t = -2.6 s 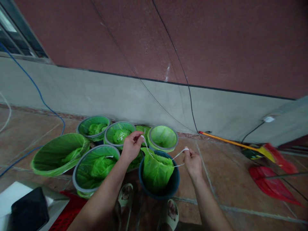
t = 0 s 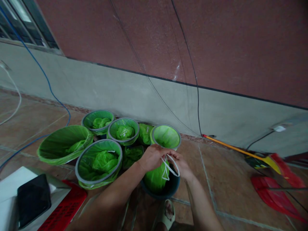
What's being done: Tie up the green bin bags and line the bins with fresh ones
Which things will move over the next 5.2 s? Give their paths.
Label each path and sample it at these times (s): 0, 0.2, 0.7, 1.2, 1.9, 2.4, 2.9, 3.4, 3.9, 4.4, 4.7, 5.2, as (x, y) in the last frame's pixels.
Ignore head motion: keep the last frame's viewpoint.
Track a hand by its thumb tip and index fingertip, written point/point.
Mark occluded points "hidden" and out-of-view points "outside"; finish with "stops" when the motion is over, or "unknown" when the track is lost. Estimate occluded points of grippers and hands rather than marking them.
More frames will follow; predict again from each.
left hand: (165, 157)/(173, 155) (166, 155)/(170, 152) (162, 154)/(163, 157) (167, 160)/(168, 161) (165, 146)/(162, 154) (165, 160)/(166, 159) (165, 159)/(170, 151) (163, 156)/(166, 153) (162, 154)/(166, 154) (160, 154)/(163, 154) (162, 158)/(165, 159) (160, 157)/(158, 158)
right hand: (165, 154)/(164, 156) (167, 155)/(164, 154) (189, 152)/(188, 149) (167, 151)/(169, 159) (170, 149)/(168, 155) (167, 151)/(162, 153) (168, 150)/(164, 150) (165, 152)/(164, 158) (165, 156)/(161, 155) (162, 156)/(162, 160) (165, 157)/(165, 157) (165, 160)/(163, 158)

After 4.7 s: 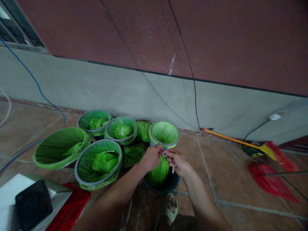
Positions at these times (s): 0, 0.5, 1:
left hand: (161, 154)/(165, 155) (159, 154)/(158, 155) (150, 157)/(152, 157)
right hand: (165, 153)/(165, 153) (164, 156)/(163, 154) (175, 157)/(169, 153)

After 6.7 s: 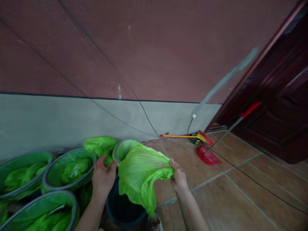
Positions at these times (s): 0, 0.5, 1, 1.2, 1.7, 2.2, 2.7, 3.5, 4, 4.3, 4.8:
empty green bin bag: (141, 173) (143, 195) (134, 195) (133, 191) (132, 190) (139, 182) (151, 171) (138, 160) (113, 213) outside hidden
left hand: (119, 160)/(112, 155) (142, 176)/(145, 171) (134, 168)/(134, 177) (127, 165)/(128, 171) (144, 183)/(140, 170) (129, 187)/(137, 180) (96, 186)/(105, 182) outside/(59, 230) outside unknown
right hand: (169, 161)/(169, 162) (151, 171)/(149, 162) (149, 166)/(149, 169) (151, 165)/(150, 167) (149, 167)/(149, 167) (162, 163)/(163, 164) (185, 156)/(185, 160) (194, 173)/(193, 169) (183, 227)/(176, 207) outside outside

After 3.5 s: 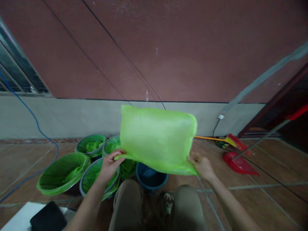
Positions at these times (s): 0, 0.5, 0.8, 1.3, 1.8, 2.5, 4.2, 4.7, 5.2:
empty green bin bag: (157, 139) (143, 164) (124, 170) (101, 182) (109, 172) (156, 146) (203, 210) (185, 213) (197, 210)
left hand: (124, 159)/(123, 160) (95, 178)/(95, 169) (127, 203)/(128, 176) (112, 201)/(126, 184) (65, 201)/(79, 178) (99, 162)/(101, 149) (174, 190)/(174, 187) (162, 193)/(161, 192) (153, 178)/(150, 168)
right hand: (196, 155)/(198, 154) (181, 178)/(180, 173) (144, 192)/(142, 183) (138, 184)/(133, 170) (155, 160)/(151, 156) (201, 160)/(200, 145) unknown

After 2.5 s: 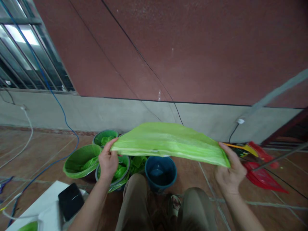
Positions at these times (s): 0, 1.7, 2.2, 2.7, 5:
empty green bin bag: (167, 142) (214, 210) (194, 211) (207, 209) (158, 170)
left hand: (116, 152)/(118, 141) (184, 186)/(183, 184) (171, 188)/(170, 188) (163, 172)/(160, 164) (161, 161)/(160, 161)

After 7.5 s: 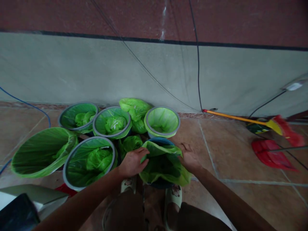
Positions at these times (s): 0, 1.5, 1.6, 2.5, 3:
left hand: (146, 161)/(150, 154) (147, 138)/(146, 138) (145, 139)/(144, 142) (139, 172)/(143, 165) (145, 173)/(146, 166)
right hand: (179, 155)/(177, 146) (169, 141)/(168, 142) (171, 142)/(171, 145) (182, 176)/(178, 169) (180, 179)/(176, 174)

